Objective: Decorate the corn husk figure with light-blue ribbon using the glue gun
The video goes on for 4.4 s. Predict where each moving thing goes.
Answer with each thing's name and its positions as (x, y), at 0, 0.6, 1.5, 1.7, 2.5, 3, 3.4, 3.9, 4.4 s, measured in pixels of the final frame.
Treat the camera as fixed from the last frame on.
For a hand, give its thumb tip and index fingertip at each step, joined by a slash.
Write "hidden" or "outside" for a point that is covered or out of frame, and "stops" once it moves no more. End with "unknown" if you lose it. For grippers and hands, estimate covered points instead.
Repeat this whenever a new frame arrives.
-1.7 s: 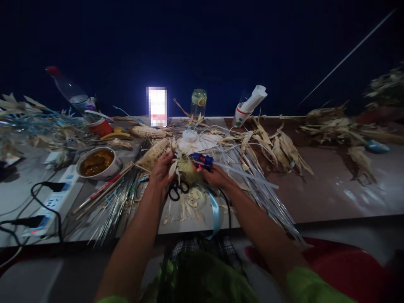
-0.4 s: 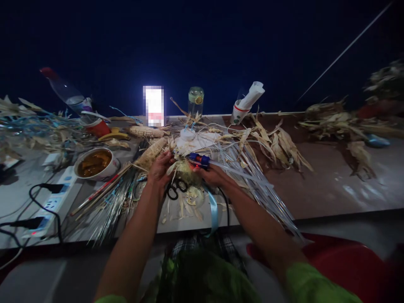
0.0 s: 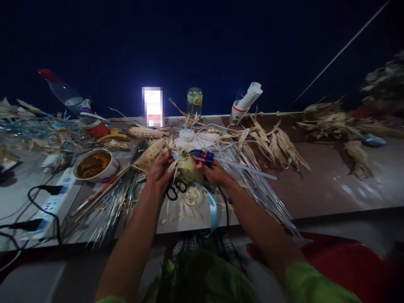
blue hot glue gun: (205, 157) (202, 158) (212, 151) (213, 152) (209, 161) (212, 161) stops
small corn husk figure: (173, 158) (173, 158) (171, 154) (171, 155) (174, 155) (177, 155) (179, 157) (182, 156) (183, 157)
left hand: (172, 154)/(169, 154) (172, 154)/(170, 154) (170, 153)/(164, 152) (171, 155)/(166, 152) (176, 158)/(171, 155) (177, 158)/(172, 155) (178, 157)/(177, 154) (185, 165)/(189, 160) (184, 158)/(183, 157)
right hand: (196, 165)/(191, 161) (194, 166)/(189, 160) (204, 157)/(203, 153) (206, 159)/(210, 155) (211, 149)/(206, 146) (179, 161)/(181, 156) (179, 159)/(183, 158) (186, 149)/(190, 154) (183, 156)/(186, 158)

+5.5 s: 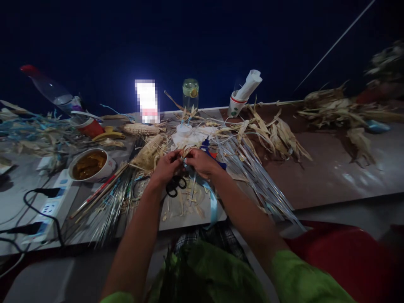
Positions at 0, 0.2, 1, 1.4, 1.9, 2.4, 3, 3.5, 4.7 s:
left hand: (185, 161)/(186, 153) (183, 157)/(184, 151) (182, 156)/(180, 152) (179, 158)/(180, 148) (180, 159)/(181, 153) (177, 158)/(177, 155) (183, 159)/(181, 154) (186, 159)/(185, 151) (181, 158)/(178, 157)

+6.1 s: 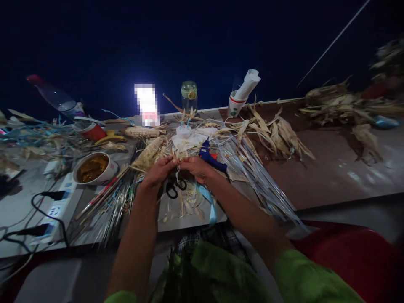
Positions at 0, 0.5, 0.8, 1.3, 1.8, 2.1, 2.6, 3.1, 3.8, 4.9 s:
blue hot glue gun: (210, 157) (210, 157) (210, 157) (210, 157) (210, 157) (210, 157) (210, 157) (204, 157) (223, 149) (203, 161)
light-blue ribbon: (208, 197) (208, 196) (206, 195) (206, 195) (203, 195) (200, 194) (199, 194) (198, 197) stops
left hand: (179, 161)/(179, 164) (182, 161)/(180, 163) (177, 160)/(178, 161) (180, 164)/(179, 161) (178, 163)/(176, 160) (175, 161)/(172, 160) (173, 160)/(170, 159) (175, 161)/(166, 164) (174, 161)/(168, 161) (173, 159)/(167, 160)
right hand: (177, 168)/(182, 167) (178, 167)/(178, 168) (180, 164)/(180, 167) (178, 165)/(180, 167) (178, 159)/(184, 162) (178, 158)/(180, 162) (204, 141)/(203, 135) (207, 167)/(209, 157) (216, 151)/(215, 149) (200, 170)/(197, 168)

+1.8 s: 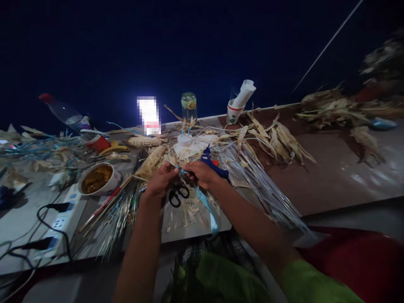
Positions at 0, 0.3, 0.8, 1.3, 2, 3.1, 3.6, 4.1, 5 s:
blue hot glue gun: (211, 164) (211, 164) (211, 164) (206, 163) (224, 156) (205, 168) (202, 170) stops
left hand: (181, 171)/(178, 168) (177, 169)/(174, 168) (176, 168)/(172, 167) (177, 169)/(169, 172) (176, 169)/(170, 169) stops
right hand: (181, 167)/(186, 170) (180, 166)/(183, 170) (205, 149)/(203, 143) (209, 174)/(210, 163) (217, 158)/(216, 156) (202, 177)/(199, 175) (198, 180)/(196, 177) (201, 178)/(197, 176) (198, 179)/(199, 180)

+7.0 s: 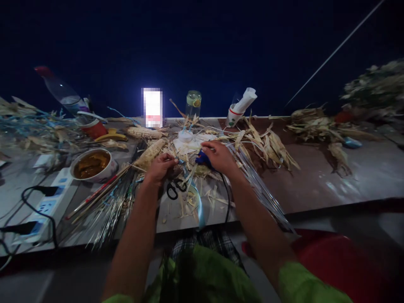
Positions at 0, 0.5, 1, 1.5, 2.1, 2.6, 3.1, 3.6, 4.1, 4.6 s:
left hand: (179, 161)/(172, 161) (181, 163)/(174, 163) (182, 166)/(178, 166) (179, 164)/(174, 165) (179, 158)/(180, 157) (183, 160)/(175, 161) (181, 160)/(178, 159) (180, 158)/(175, 159) (181, 159)/(174, 160) (182, 160)/(181, 159)
right hand: (201, 150)/(198, 147) (181, 159)/(182, 167) (183, 166)/(185, 169) (179, 166)/(178, 167) (179, 165)/(179, 168) (180, 167)/(178, 167) (179, 165)/(180, 167) (177, 163)/(181, 166) (180, 165)/(179, 169) (181, 165)/(179, 167)

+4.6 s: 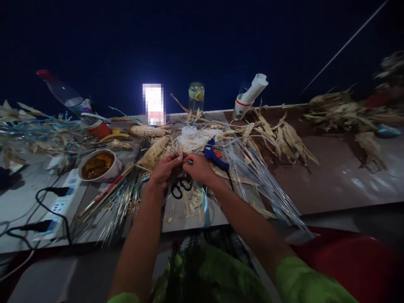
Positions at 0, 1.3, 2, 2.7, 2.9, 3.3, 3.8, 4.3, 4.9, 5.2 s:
left hand: (185, 159)/(184, 157) (181, 156)/(177, 158) (181, 155)/(175, 157) (185, 157)/(187, 154) (183, 158)/(182, 158) (185, 159)/(180, 162) (182, 159)/(176, 163) (183, 159)/(177, 164) stops
right hand: (184, 164)/(183, 166) (185, 163)/(184, 164) (182, 158)/(186, 163) (184, 163)/(182, 165) (183, 162)/(184, 164) (186, 156)/(188, 161) (190, 156)/(188, 157) (200, 151)/(201, 156) (182, 162)/(188, 167) (183, 164)/(187, 168)

